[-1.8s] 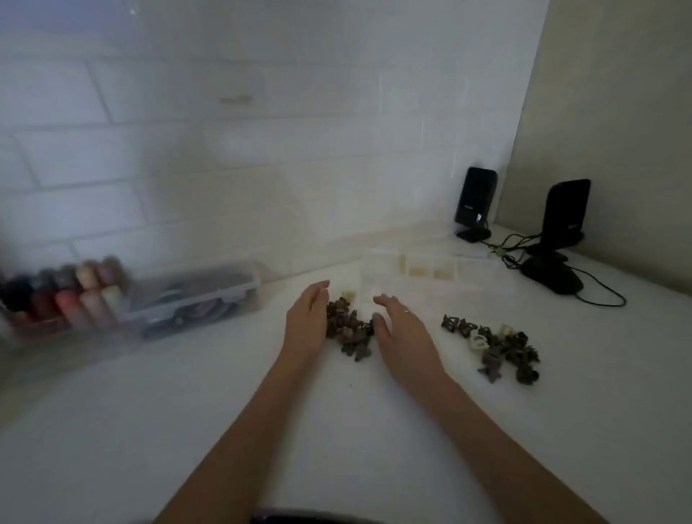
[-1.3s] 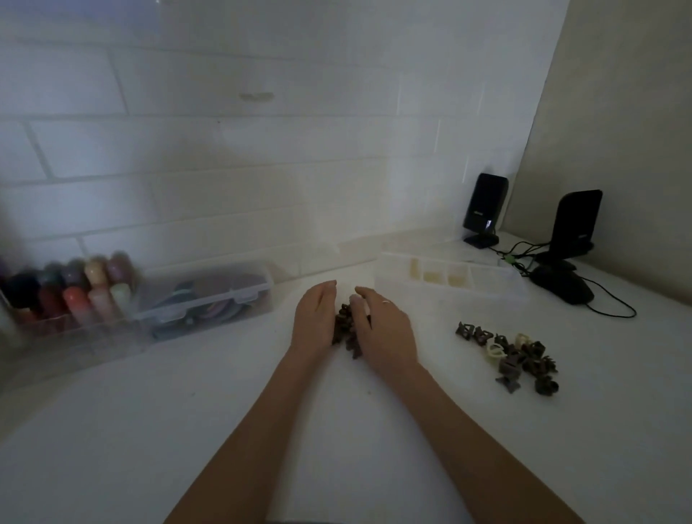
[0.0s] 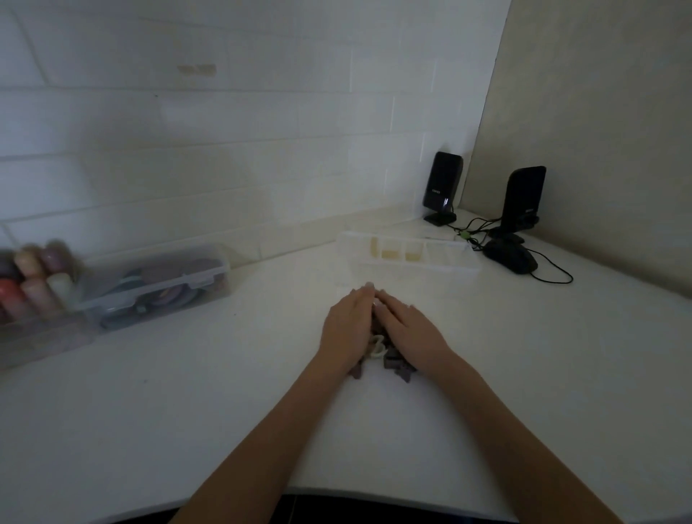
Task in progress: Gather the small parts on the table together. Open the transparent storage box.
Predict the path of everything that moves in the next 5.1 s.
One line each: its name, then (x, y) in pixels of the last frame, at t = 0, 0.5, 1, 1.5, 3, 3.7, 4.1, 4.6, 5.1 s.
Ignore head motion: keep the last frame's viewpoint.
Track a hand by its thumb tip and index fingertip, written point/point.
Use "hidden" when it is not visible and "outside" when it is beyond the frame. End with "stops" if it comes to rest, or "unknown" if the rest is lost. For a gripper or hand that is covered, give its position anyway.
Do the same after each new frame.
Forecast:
transparent compartment box with yellow handle: (404, 257) (404, 257) (404, 257) (404, 257) (358, 271) (292, 286) (322, 273) (336, 271) (336, 269)
pile of small brown and cream hair clips: (382, 348) (414, 361) (436, 377) (444, 382) (426, 374) stops
small gray-brown flower clip: hidden hidden hidden hidden hidden hidden (406, 326) (377, 312) (370, 292)
left hand: (366, 283)/(380, 295) (376, 305)/(384, 297) (397, 315)/(426, 335) (414, 315)/(433, 341) (273, 253)/(298, 272) (213, 266)/(237, 270) (248, 249)/(273, 256) (266, 249)/(287, 251) (269, 249)/(287, 248)
right hand: (373, 300)/(365, 289) (426, 296)/(407, 300) (432, 299)/(402, 317) (443, 307)/(420, 322) (390, 275)/(397, 278) (359, 293)/(347, 288) (405, 310)/(396, 301) (384, 308)/(375, 300) (373, 301)/(365, 283)

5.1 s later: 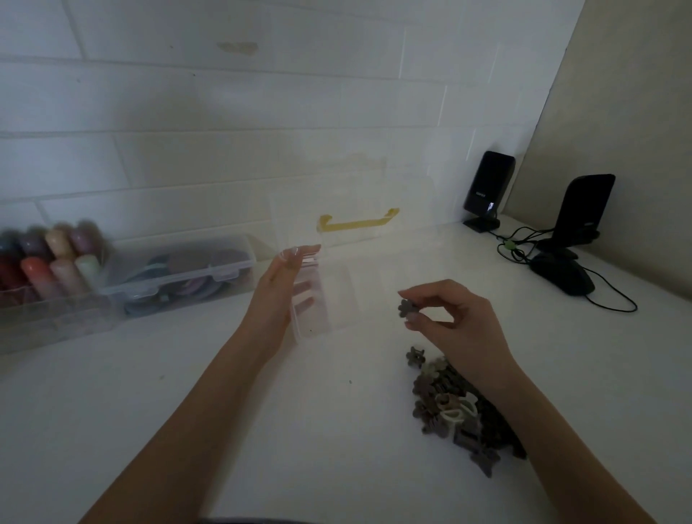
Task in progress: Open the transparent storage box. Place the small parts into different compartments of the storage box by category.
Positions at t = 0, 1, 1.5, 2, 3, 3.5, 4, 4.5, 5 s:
transparent compartment box with yellow handle: (368, 274) (369, 277) (368, 277) (372, 278) (358, 275) (361, 276) (366, 276) (390, 268) (371, 280)
small gray-brown flower clip: (408, 309) (309, 336) stops
gray-brown flower clip: (415, 357) (415, 357) (395, 329) (372, 331) (306, 322) stops
beige flower clip: hidden (425, 372) (425, 372) (425, 372) (425, 372) (417, 371) (369, 325) (323, 309) (305, 306)
left hand: (298, 248)/(318, 248) (311, 254)/(324, 252) (310, 257)/(324, 254) (315, 257)/(329, 256) (296, 253)/(312, 252) (302, 256)/(314, 253) (311, 257)/(323, 258) (325, 257)/(343, 262) (309, 253)/(326, 258)
right hand: (408, 317)/(401, 296) (415, 346)/(398, 336) (403, 327)/(404, 331) (374, 317)/(366, 313) (433, 336)/(410, 344) (421, 366)/(405, 365) (374, 329)/(371, 310) (336, 318)/(326, 300) (392, 321)/(392, 324)

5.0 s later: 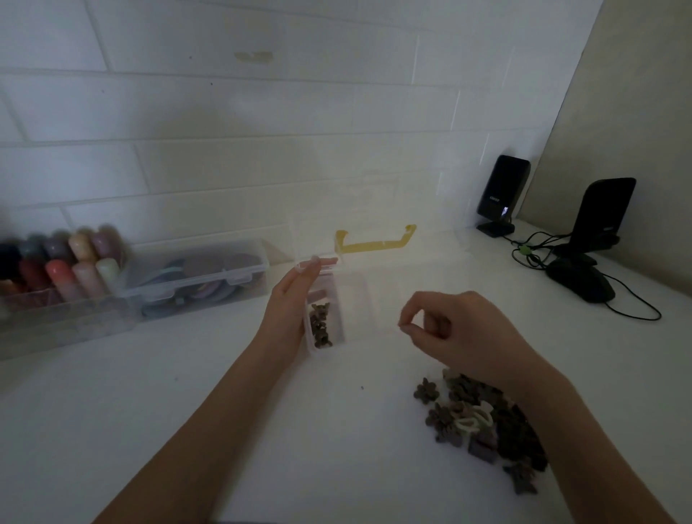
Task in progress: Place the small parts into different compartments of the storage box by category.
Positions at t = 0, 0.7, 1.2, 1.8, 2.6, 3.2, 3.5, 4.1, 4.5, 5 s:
transparent compartment box with yellow handle: (384, 285) (380, 282) (380, 283) (382, 282) (382, 286) (378, 286) (365, 285) (338, 273) stops
pile of small brown and cream hair clips: (483, 425) (483, 425) (483, 425) (483, 425) (483, 425) (439, 443) (417, 439) (384, 388) (375, 387) (382, 381)
small tan claw clip: hidden (451, 370) (403, 337) (385, 323) (318, 316) stops
left hand: (321, 258)/(338, 263) (317, 257)/(333, 261) (317, 258)/(330, 261) (322, 261)/(335, 265) (321, 257)/(336, 263) (317, 258)/(328, 265) (306, 253)/(317, 262) (277, 249)/(289, 254) stops
right hand: (405, 326)/(405, 329) (435, 358)/(447, 358) (408, 339)/(396, 321) (383, 327)/(384, 315) (498, 300)/(494, 300) (459, 341)/(448, 331) (428, 406)/(466, 357) (393, 325)/(398, 309) (351, 477)/(341, 361) (401, 316)/(389, 313)

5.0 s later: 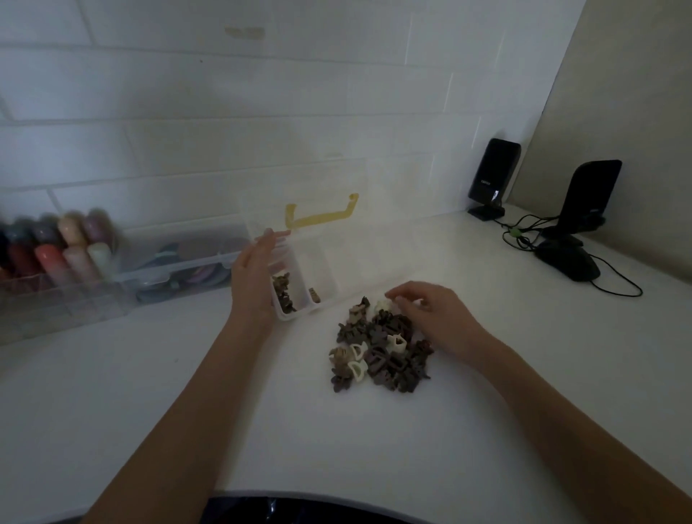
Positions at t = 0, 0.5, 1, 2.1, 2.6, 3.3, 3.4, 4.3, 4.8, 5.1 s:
transparent compartment box with yellow handle: (335, 256) (339, 257) (342, 249) (338, 258) (342, 258) (346, 252) (347, 252) (347, 249) (340, 254) (341, 254)
cream flower clip: (383, 306) (386, 308) (288, 289) (305, 302) stops
small brown claw clip: hidden (363, 305) hidden (367, 309) (372, 288) (319, 296) (315, 288) stops
left hand: (272, 231)/(286, 234) (278, 233)/(294, 234) (283, 230)/(300, 234) (273, 231)/(292, 237) (280, 236)/(297, 236) (281, 237)/(299, 238) (279, 239)/(299, 239) (278, 240)/(299, 239) (270, 237)/(292, 238) (272, 237)/(292, 238)
right hand: (396, 296)/(385, 293) (387, 304)/(389, 302) (292, 289)/(294, 279) (371, 305)/(368, 300) (372, 283)/(368, 276) (352, 305)/(327, 308) (354, 312)/(323, 309) (354, 293)/(316, 287) (353, 301)/(341, 306) (345, 316)/(333, 316)

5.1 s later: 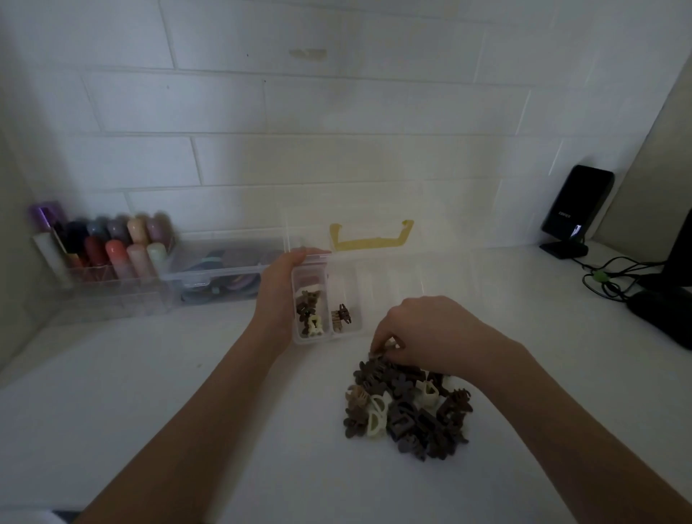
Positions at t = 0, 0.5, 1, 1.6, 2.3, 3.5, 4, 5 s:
transparent compartment box with yellow handle: (378, 278) (381, 277) (391, 276) (397, 277) (391, 277) (395, 274) (391, 276) (385, 277)
gray-brown flower clip: (378, 358) (366, 303) (339, 305) (320, 305) (319, 300) stops
tan flower clip: (357, 397) (357, 397) (357, 397) (357, 397) (357, 397) (357, 397) (357, 397) (328, 335)
left hand: (308, 252)/(328, 255) (310, 257)/(330, 259) (319, 259)/(342, 260) (326, 260)/(347, 262) (325, 253)/(342, 259) (322, 259)/(345, 262) (323, 253)/(345, 259) (322, 248)/(341, 256)
right hand: (374, 347)/(361, 345) (369, 314)/(378, 300) (336, 315)/(326, 300) (338, 316)/(322, 304) (337, 320)/(316, 316) (336, 319)/(336, 318) (331, 312)/(328, 315) (327, 352)/(326, 326)

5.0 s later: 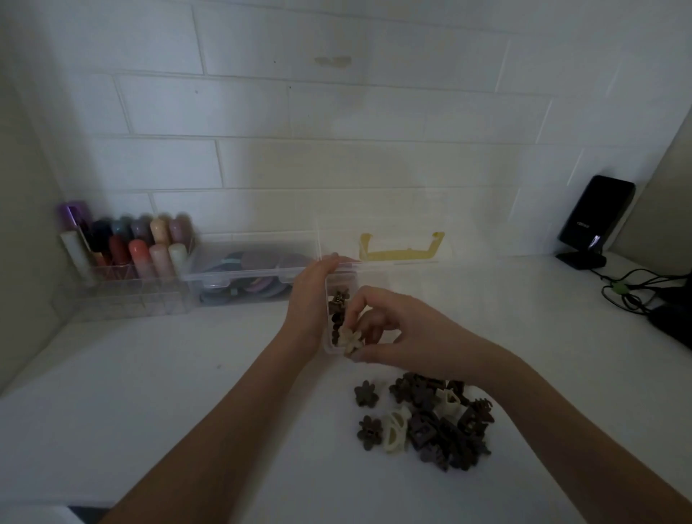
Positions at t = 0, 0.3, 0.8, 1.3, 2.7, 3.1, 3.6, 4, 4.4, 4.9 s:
tan flower clip: (350, 340) (352, 321) (344, 312) (337, 319) stops
dark brown flower clip: (367, 393) (367, 393) (367, 393) (367, 393) (337, 302) stops
dark brown flower clip: (370, 432) (370, 432) (370, 432) (370, 432) (370, 432) (370, 432) (370, 432) (370, 432) (368, 429) (370, 315)
right hand: (349, 357)/(348, 331) (351, 332)/(349, 313) (349, 318)/(343, 306) (370, 324)/(347, 331) (351, 298)/(347, 291) (338, 291)/(343, 290) (343, 320)/(343, 288) (376, 353)/(373, 353) (350, 441)/(341, 409) (364, 317)/(371, 310)

